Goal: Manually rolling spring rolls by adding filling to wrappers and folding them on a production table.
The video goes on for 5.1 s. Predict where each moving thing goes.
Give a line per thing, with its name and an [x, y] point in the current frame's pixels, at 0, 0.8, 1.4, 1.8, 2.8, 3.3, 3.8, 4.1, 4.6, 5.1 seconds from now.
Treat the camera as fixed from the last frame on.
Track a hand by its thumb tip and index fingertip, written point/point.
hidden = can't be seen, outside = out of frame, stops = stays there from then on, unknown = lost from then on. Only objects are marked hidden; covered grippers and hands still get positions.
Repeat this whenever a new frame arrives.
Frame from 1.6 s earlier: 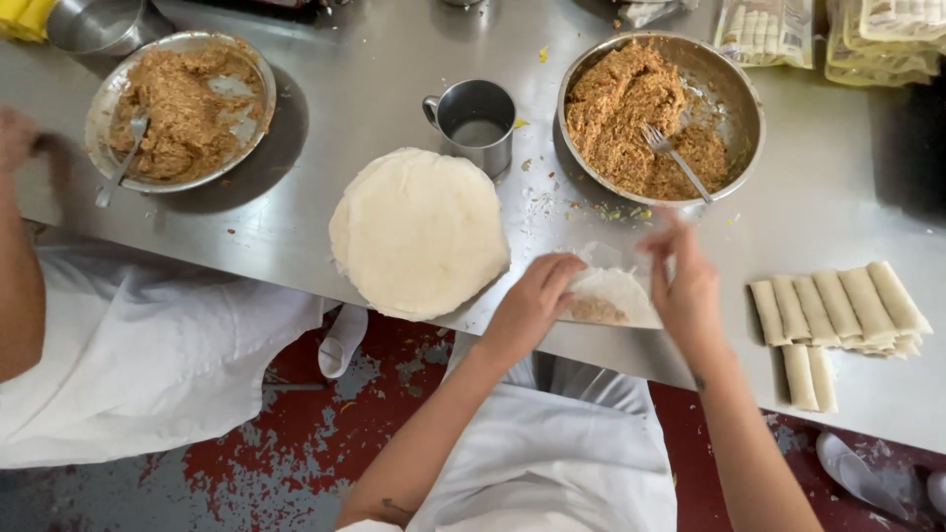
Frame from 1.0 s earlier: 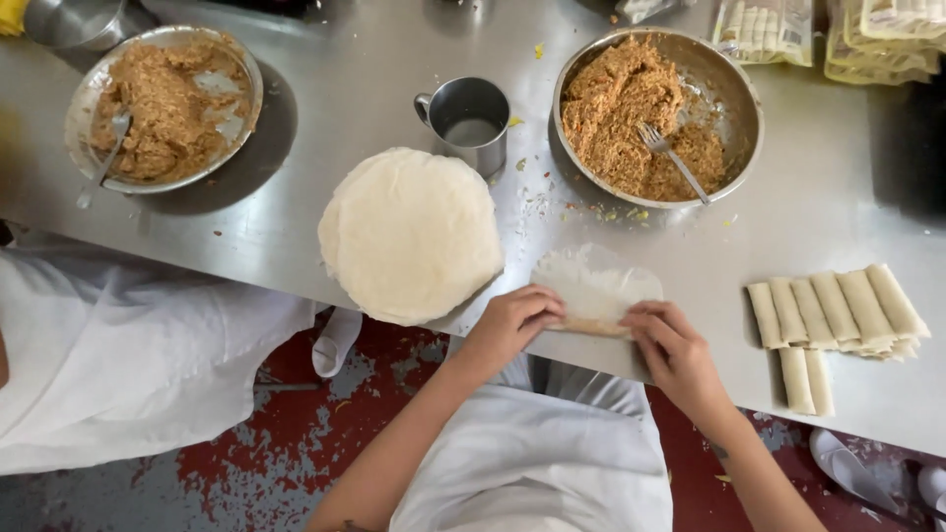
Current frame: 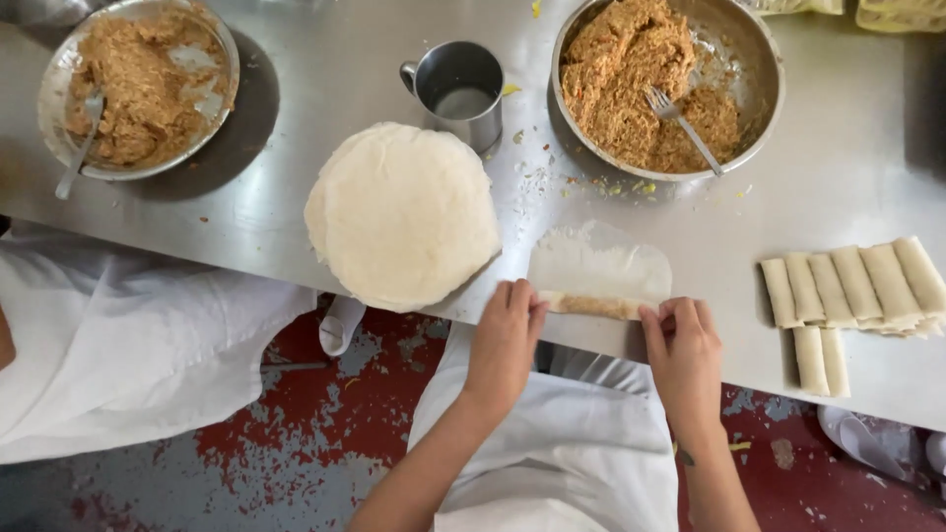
thin white spring roll wrapper with filling: [599, 284] [594, 271] [598, 256] [601, 250] [601, 228] [601, 297] [603, 354] [614, 375] [841, 361] [841, 359]
left hand: [546, 306]/[530, 310] [585, 309]/[588, 283] [594, 277]/[594, 270] [595, 244]/[593, 241] [595, 234]/[600, 225] [587, 295]/[593, 282] [588, 357]/[600, 312] [603, 383]/[624, 340] [445, 266]/[440, 267] [439, 257]/[446, 255]
right hand: [638, 311]/[660, 322] [591, 308]/[589, 292] [606, 287]/[601, 271] [620, 244]/[616, 229] [610, 242]/[604, 221] [624, 293]/[617, 268] [609, 386]/[587, 371] [630, 412]/[608, 398] [830, 369]/[896, 348] [820, 352]/[863, 338]

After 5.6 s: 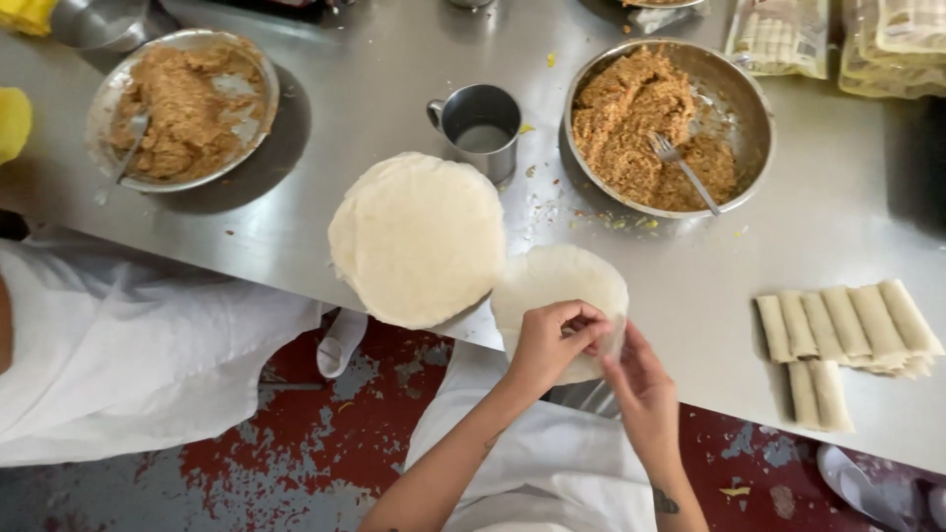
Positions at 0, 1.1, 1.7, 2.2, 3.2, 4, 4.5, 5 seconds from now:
thin white spring roll wrapper: [560, 310] [563, 309] [586, 332] [588, 320] [576, 315] [509, 327] [347, 372] [531, 448]
thin white spring roll wrapper: hidden hidden hidden hidden [611, 366] [662, 359] [452, 232] [422, 240]
left hand: [607, 327]/[606, 327] [612, 341]/[615, 333] [570, 366]/[565, 345] [634, 375]/[624, 375] [579, 361]/[619, 333] [450, 297]/[454, 294] [304, 364]/[321, 369] [537, 432]/[534, 395]
right hand: [606, 362]/[623, 322] [616, 353]/[627, 329] [665, 332]/[655, 318] [639, 373]/[645, 342] [650, 369]/[632, 338] [718, 348]/[714, 388] [509, 278]/[505, 252] [545, 414]/[539, 404]

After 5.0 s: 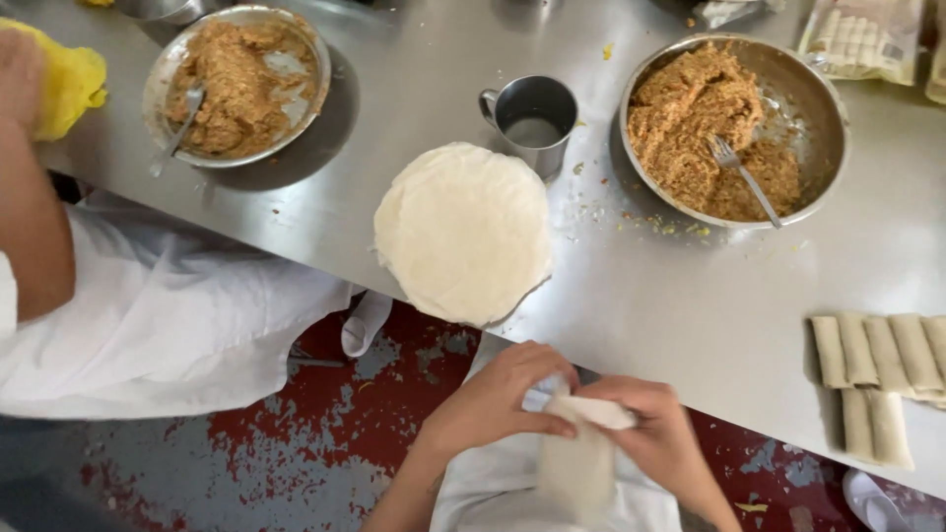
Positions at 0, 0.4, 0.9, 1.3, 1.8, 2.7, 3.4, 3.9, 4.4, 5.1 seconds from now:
thin white spring roll wrapper: [576, 451] [659, 331] [645, 327] [657, 337] stops
metal fork: [746, 179] [746, 179] [746, 179] [746, 179] [746, 179] [747, 156] [691, 196] [687, 179] [700, 366] [745, 223]
dollop of orange-brown filling: hidden hidden hidden hidden hidden hidden hidden [667, 166] [641, 359] [641, 359]
left hand: [578, 434]/[575, 396] [614, 299]/[628, 264] [618, 402]/[653, 326] [655, 422]/[661, 368] [651, 383]/[611, 292] [654, 357]/[619, 276] [654, 359]/[631, 280] [647, 359]/[637, 289] [591, 381]/[628, 307] [647, 384]/[629, 373]
right hand: [584, 415]/[576, 405] [708, 313]/[723, 310] [647, 245]/[644, 212] [490, 130]/[537, 169] [682, 322]/[663, 275] [760, 179]/[762, 173] [707, 223]/[693, 193] [700, 202]/[682, 182] [734, 403]/[704, 370] [770, 246]/[755, 235]

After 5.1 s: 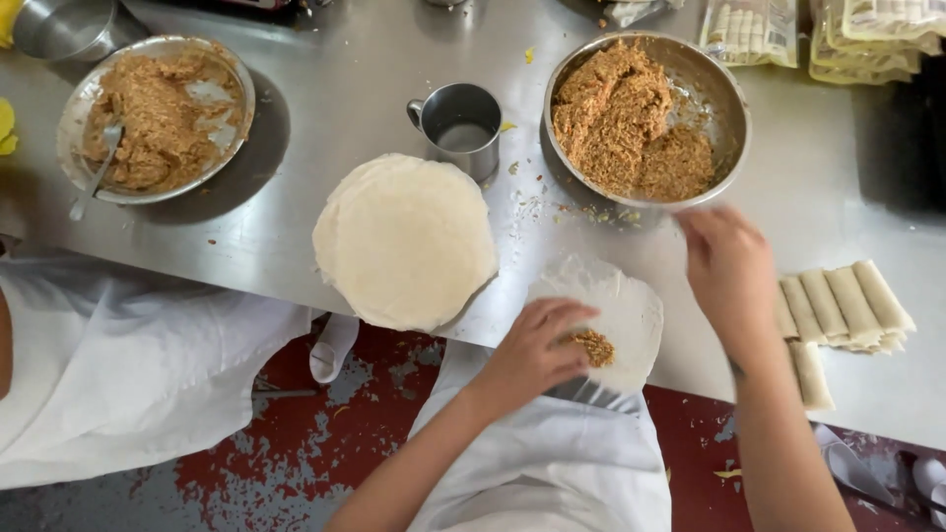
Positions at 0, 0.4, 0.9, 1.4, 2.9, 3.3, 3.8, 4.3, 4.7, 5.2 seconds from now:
thin white spring roll wrapper: [596, 324] [594, 305] [593, 306] [592, 304] [587, 291] [589, 284] [590, 269] [589, 307] [596, 349] [612, 413]
metal fork: [665, 208] [648, 154] stops
dollop of orange-brown filling: [593, 347] [590, 339] [587, 329] [589, 329] hidden hidden hidden hidden hidden hidden
left hand: [594, 371]/[578, 363] [588, 351]/[597, 302] [556, 323]/[562, 321] [565, 322]/[570, 315] [578, 306]/[584, 298] [578, 298]/[580, 290] [576, 267]/[579, 260] [592, 312]/[589, 301] [584, 358]/[589, 327] [604, 412]/[613, 347]
right hand: [686, 227]/[673, 219] [605, 342]/[603, 287] [635, 337]/[610, 326] [616, 322]/[616, 325] [602, 316]/[602, 316] [602, 303]/[604, 296] [611, 272]/[605, 268] [601, 324]/[591, 301] [602, 362]/[605, 316] [629, 441]/[608, 428]

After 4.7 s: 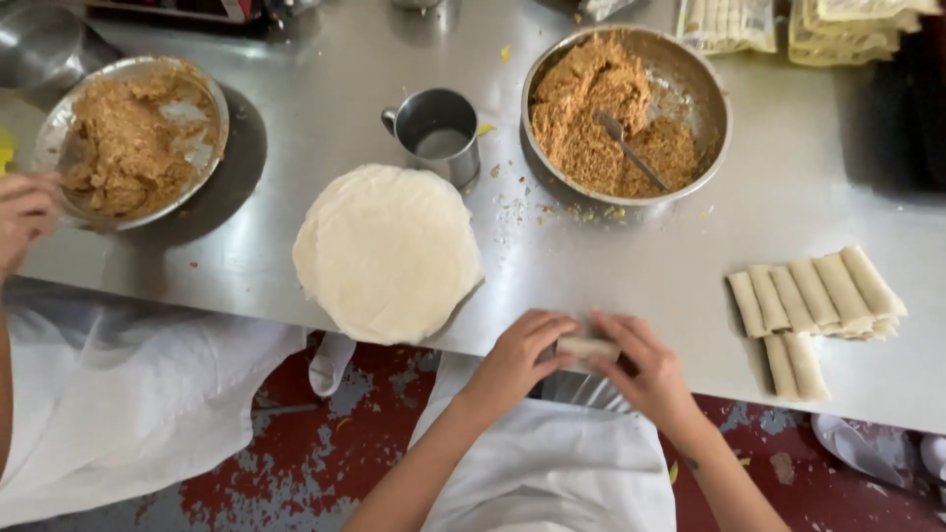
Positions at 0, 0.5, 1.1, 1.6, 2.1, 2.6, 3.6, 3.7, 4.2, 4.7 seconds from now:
thin white spring roll wrapper: [587, 349] [604, 414] [805, 362] stops
thin white spring roll wrapper: [387, 253] [387, 253] [388, 248] [454, 287] [540, 309] stops
left hand: [575, 359]/[579, 327] [596, 414]/[603, 346] [434, 312]/[431, 301] [502, 316]/[503, 313] [609, 359]/[593, 339] [591, 343]/[594, 334] [590, 343]/[591, 344] [593, 346]/[591, 341] [594, 345]/[590, 346] [574, 338]/[569, 339]
right hand: [594, 361]/[595, 314] [624, 441]/[602, 430] [744, 372]/[774, 362] [551, 336]/[535, 309] [611, 350]/[610, 330] [607, 349]/[601, 343] [604, 348]/[594, 347] [603, 346]/[596, 346] [596, 349]/[589, 349] [606, 346]/[599, 348]

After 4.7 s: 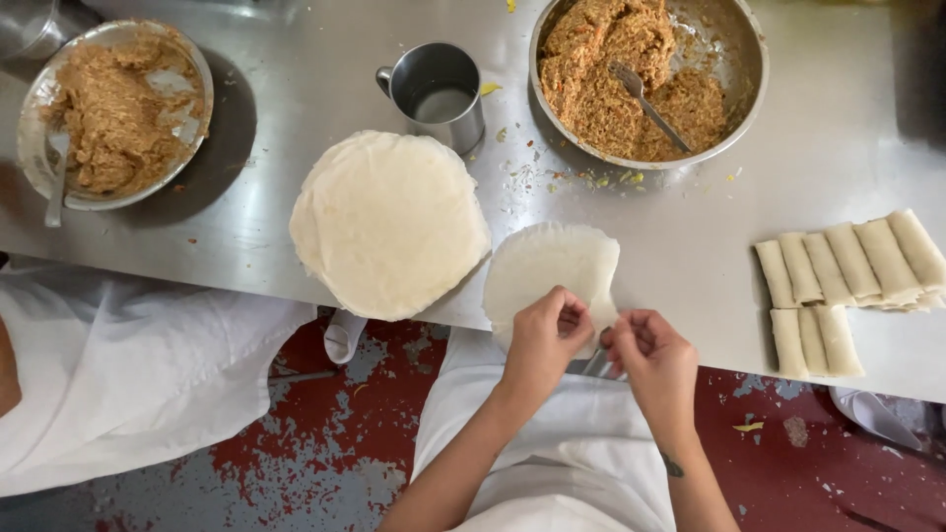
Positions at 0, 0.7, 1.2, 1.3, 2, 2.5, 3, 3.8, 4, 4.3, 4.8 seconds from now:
thin white spring roll wrapper: [551, 288] [549, 289] [570, 290] [572, 291] [590, 294] [548, 275] [304, 343] [556, 410] [586, 304] [583, 289] [581, 300]
thin white spring roll wrapper: hidden [598, 330] [607, 320] [602, 322] [619, 322] [646, 305] [446, 234] [386, 228] stops
left hand: [586, 317]/[581, 318] [567, 311]/[577, 305] [577, 286]/[565, 293] [590, 289]/[587, 279] [576, 263]/[572, 258] [491, 238]/[493, 242] [229, 349]/[251, 342] [537, 409]/[546, 380] [553, 300]/[555, 257] [595, 299]/[599, 251] [601, 349]/[611, 323]
right hand: [621, 325]/[613, 327] [632, 331]/[623, 326] [643, 318]/[636, 308] [625, 314]/[630, 291] [650, 308]/[647, 272] [697, 275]/[694, 285] [485, 249]/[483, 170] [576, 401]/[550, 372] [642, 297]/[648, 266] [608, 289]/[603, 248] [403, 138]/[423, 126]

